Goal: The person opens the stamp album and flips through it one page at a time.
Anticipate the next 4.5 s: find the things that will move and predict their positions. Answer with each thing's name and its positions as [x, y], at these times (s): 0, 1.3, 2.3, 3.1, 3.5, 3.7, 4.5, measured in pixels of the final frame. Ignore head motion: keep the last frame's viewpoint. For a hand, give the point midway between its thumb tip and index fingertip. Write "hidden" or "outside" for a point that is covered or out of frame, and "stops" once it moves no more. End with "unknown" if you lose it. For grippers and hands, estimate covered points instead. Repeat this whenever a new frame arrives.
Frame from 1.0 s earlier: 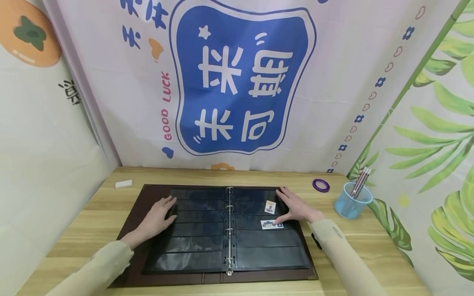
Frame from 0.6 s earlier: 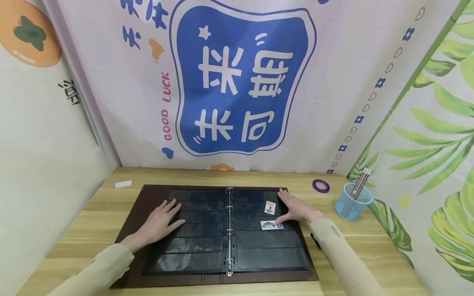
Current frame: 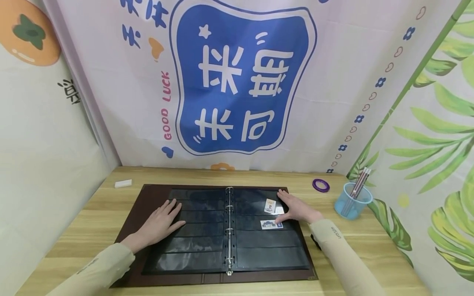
black album page with two white stamps: [267, 229] [267, 227] [264, 218] [266, 219] [263, 217] [262, 214] [250, 211]
left hand: [176, 213] [177, 214] [176, 214] [176, 214] [176, 214] [176, 214] [182, 206]
right hand: [269, 206] [278, 202] [269, 174] [275, 182] [270, 174] [266, 167] [253, 172]

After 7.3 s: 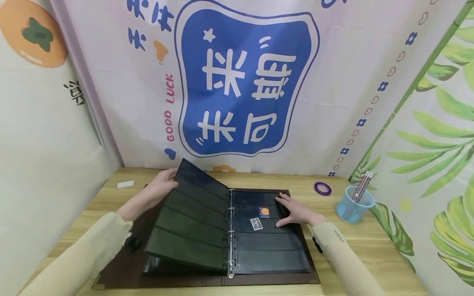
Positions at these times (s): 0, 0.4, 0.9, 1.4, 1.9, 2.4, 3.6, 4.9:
black album page with two white stamps: [190, 222] [191, 226] [192, 229] stops
black album page with orange and gray stamps: [269, 231] [269, 231] [269, 231] [269, 231] [269, 231] [268, 231] [268, 230] [266, 220]
left hand: [173, 176] [166, 193] [166, 203] [175, 208] [178, 212] [179, 213] unknown
right hand: [269, 210] [270, 210] [270, 208] [272, 207] [272, 207] [271, 209] [284, 209] [276, 183]

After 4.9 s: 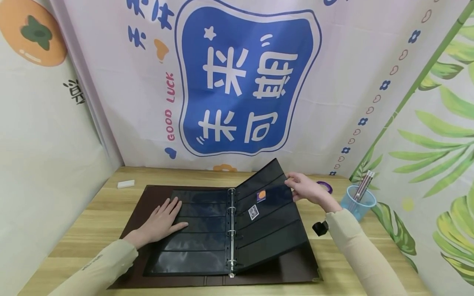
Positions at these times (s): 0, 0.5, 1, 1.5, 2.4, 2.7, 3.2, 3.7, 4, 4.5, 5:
black album page with orange and gray stamps: [267, 220] [263, 214] [254, 210] [249, 209] [239, 214] [219, 210] [192, 222] [190, 225] [193, 229] stops
right hand: [277, 183] [271, 174] [258, 173] [252, 184] [244, 188] [247, 201] [258, 216] stops

